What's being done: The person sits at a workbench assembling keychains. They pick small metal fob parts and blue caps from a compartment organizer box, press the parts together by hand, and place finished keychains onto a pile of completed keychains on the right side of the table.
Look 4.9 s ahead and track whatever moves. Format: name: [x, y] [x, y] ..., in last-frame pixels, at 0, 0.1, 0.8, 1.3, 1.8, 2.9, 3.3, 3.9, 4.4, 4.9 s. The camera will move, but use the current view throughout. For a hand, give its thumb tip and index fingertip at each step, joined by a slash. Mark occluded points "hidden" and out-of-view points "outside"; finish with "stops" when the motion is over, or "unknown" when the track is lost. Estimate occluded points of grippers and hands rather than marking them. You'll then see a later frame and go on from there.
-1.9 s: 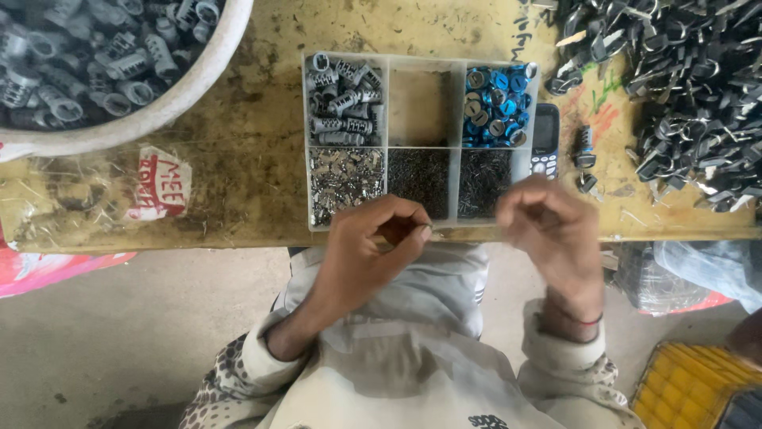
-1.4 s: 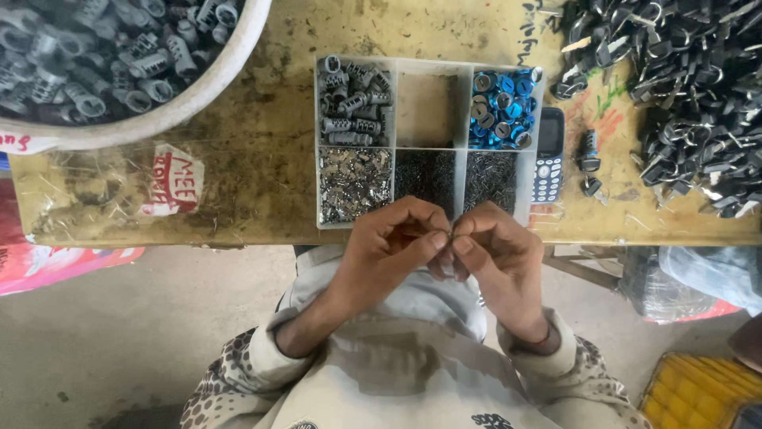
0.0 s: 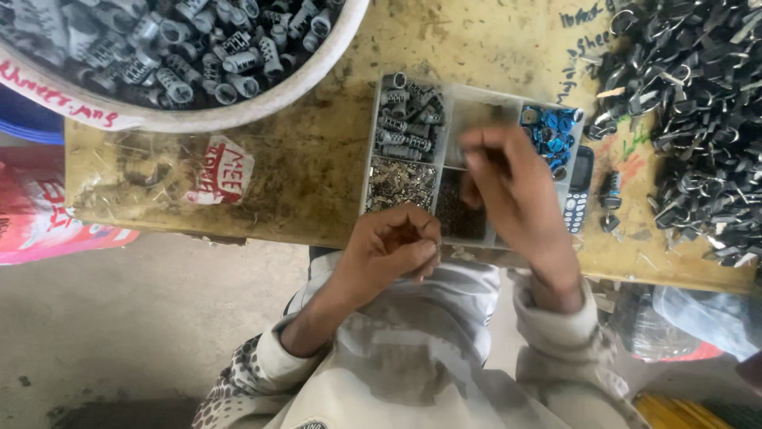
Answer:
lock barrel with pair of black keys: [611, 201] [611, 201] [611, 201] [611, 201] [611, 201] [611, 201] [610, 215] [474, 239] hidden hidden
grey lock barrel: hidden hidden [461, 255] [460, 259] hidden [463, 281] [459, 258] [447, 249] hidden hidden
blue metal cap: hidden hidden hidden hidden [533, 160] [471, 283] [470, 262] [455, 250] hidden hidden
small metal shutter piece: [436, 243] [441, 245] [452, 253] hidden hidden hidden hidden hidden hidden hidden
left hand: [431, 247]/[435, 241] [433, 250]/[435, 246] [447, 261]/[438, 260] [462, 268]/[460, 246] [458, 274]/[469, 259] [466, 293]/[481, 266] [462, 268]/[472, 246] [456, 263]/[461, 235] [405, 231]/[406, 224] [386, 218]/[383, 217]
right hand: [461, 167]/[460, 147] [468, 215]/[465, 192] [468, 261]/[468, 243] [468, 263]/[474, 235] [537, 165]/[545, 160] [485, 279]/[483, 244] [603, 235]/[624, 231] [454, 286]/[473, 254] [558, 219]/[578, 190] [461, 222]/[464, 214]

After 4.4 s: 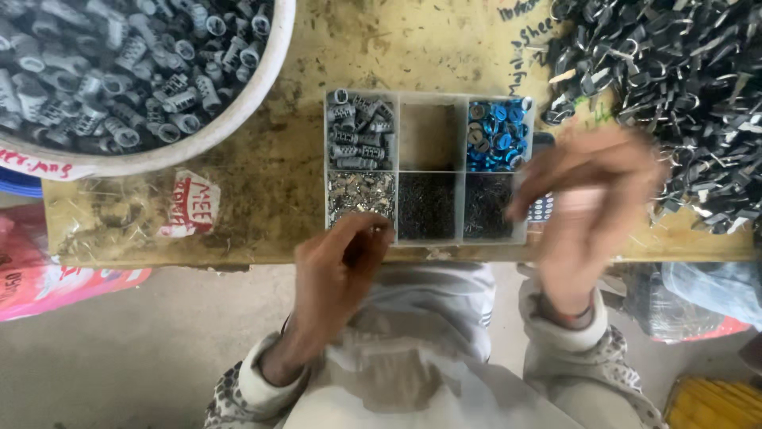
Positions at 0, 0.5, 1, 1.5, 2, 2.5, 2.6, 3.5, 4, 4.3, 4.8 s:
small metal shutter piece: hidden hidden hidden [428, 227] [408, 217] [440, 229] [441, 229] [442, 237] [434, 229] [444, 231] [445, 237]
left hand: [382, 239]/[383, 232] [366, 229]/[363, 228] [371, 229]/[366, 217] [417, 235]/[419, 221] [400, 222]/[401, 210] [430, 236]/[431, 218] [430, 236]/[432, 217] [430, 242]/[436, 227] [425, 234]/[430, 218] [433, 239]/[437, 217] [436, 243]/[440, 221]
right hand: [519, 208]/[535, 178] [440, 224]/[443, 215] [431, 224]/[437, 215] [449, 220]/[448, 209] [435, 221]/[435, 209] [455, 229]/[451, 229] [455, 230]/[450, 229] [452, 244]/[448, 238] [459, 230]/[454, 226] [458, 232]/[445, 229] [453, 243]/[449, 231]

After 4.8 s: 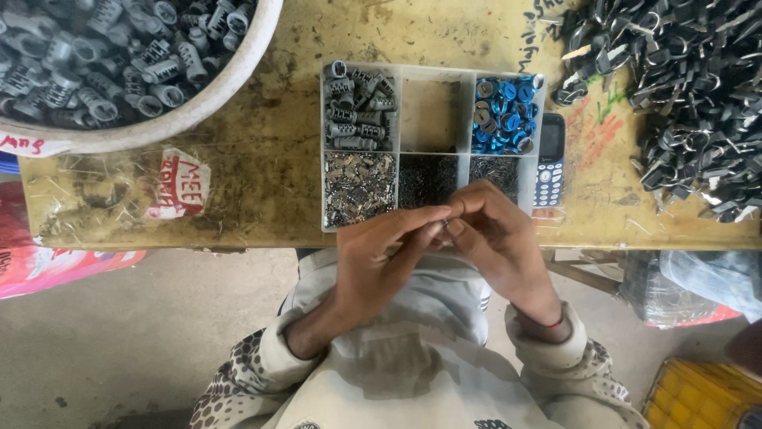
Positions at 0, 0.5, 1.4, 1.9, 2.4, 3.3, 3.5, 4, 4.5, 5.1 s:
grey lock barrel: hidden hidden hidden hidden hidden [449, 226] [439, 230] [436, 238] [430, 230] [423, 221]
blue metal cap: hidden hidden hidden hidden hidden hidden hidden hidden [518, 144] [444, 245]
small metal shutter piece: [446, 220] [439, 219] [429, 223] [442, 231] [419, 220] [433, 226] [428, 225] hidden hidden hidden
left hand: [438, 227]/[443, 204] [431, 223]/[440, 220] [421, 221]/[429, 216] [432, 232]/[438, 225] [409, 224]/[418, 227] [429, 228]/[422, 230] [425, 230]/[416, 230] [436, 246]/[432, 224] [439, 251]/[447, 235] [447, 262]/[448, 221]
right hand: [455, 227]/[451, 214] [502, 207]/[500, 197] [436, 230]/[449, 225] [448, 229]/[458, 224] [432, 204]/[428, 187] [459, 223]/[440, 201] [452, 227]/[436, 207] [445, 245]/[449, 213] [514, 155]/[526, 146] [457, 249]/[462, 224]

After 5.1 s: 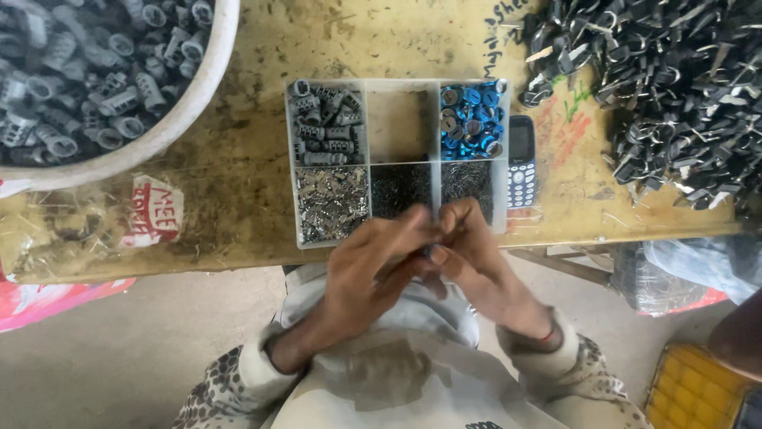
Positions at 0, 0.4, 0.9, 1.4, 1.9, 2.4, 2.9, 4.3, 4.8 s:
grey lock barrel: [406, 228] [401, 221] [390, 228] [405, 237] [477, 192] [560, 140] stops
blue metal cap: [429, 250] [412, 219] [403, 228] [416, 237] [485, 197] [564, 150] stops
pair of black keys on ring: hidden [573, 59] [575, 144] [599, 150] [432, 238] [569, 159] [577, 166] stops
left hand: [430, 268]/[425, 227] [408, 227]/[409, 209] [406, 239]/[401, 215] [415, 242]/[420, 220] [398, 268]/[420, 234] [358, 211]/[356, 196] [349, 221]/[339, 212] [404, 217]/[407, 200] [409, 224]/[411, 214]
right hand: [439, 254]/[442, 229] [571, 81]/[580, 57] [574, 165]/[592, 141] [578, 163]/[590, 155] [473, 264]/[446, 211] [577, 181]/[580, 155] [415, 208]/[416, 195] [432, 213]/[418, 214] [431, 218]/[420, 217]

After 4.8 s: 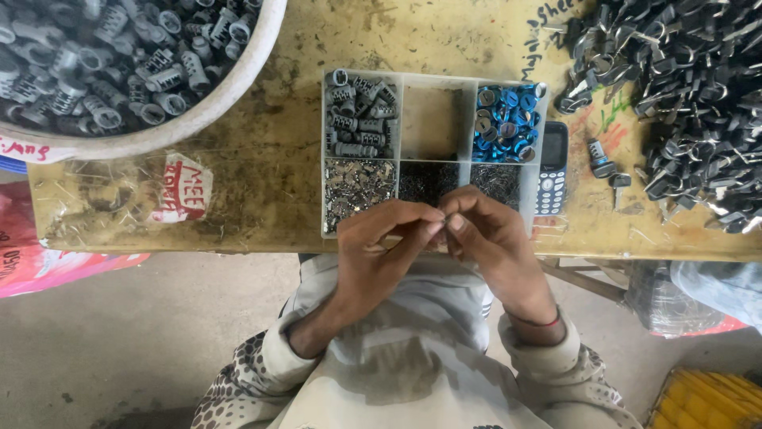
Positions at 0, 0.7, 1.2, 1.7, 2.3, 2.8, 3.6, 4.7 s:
right hand: [454, 219]/[443, 217] [453, 220]/[450, 205] [462, 215]/[458, 211] [467, 212]/[466, 203] [463, 214]/[462, 211] [464, 217]/[457, 215] [453, 220]/[452, 209] [456, 226]/[455, 215]

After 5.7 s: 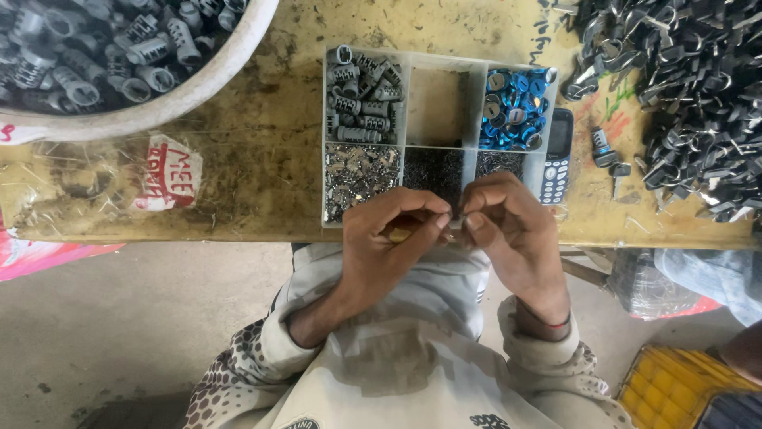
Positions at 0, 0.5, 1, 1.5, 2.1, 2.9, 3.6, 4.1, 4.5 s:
small metal shutter piece: [450, 216] [468, 214] [464, 215] [457, 208] [453, 217] [442, 224] [447, 231] [450, 227] [453, 224]
left hand: [439, 218]/[441, 206] [445, 226]/[458, 210] [445, 222]/[451, 210] [442, 217]/[446, 196] [439, 221]/[446, 203] [433, 226]/[441, 220] stops
right hand: [469, 217]/[468, 208] [475, 215]/[465, 214] [479, 218]/[471, 215] [475, 209]/[459, 206] [466, 215]/[460, 209] [508, 203]/[513, 195] [462, 229]/[472, 220] [457, 236]/[468, 228] [461, 234]/[465, 224]

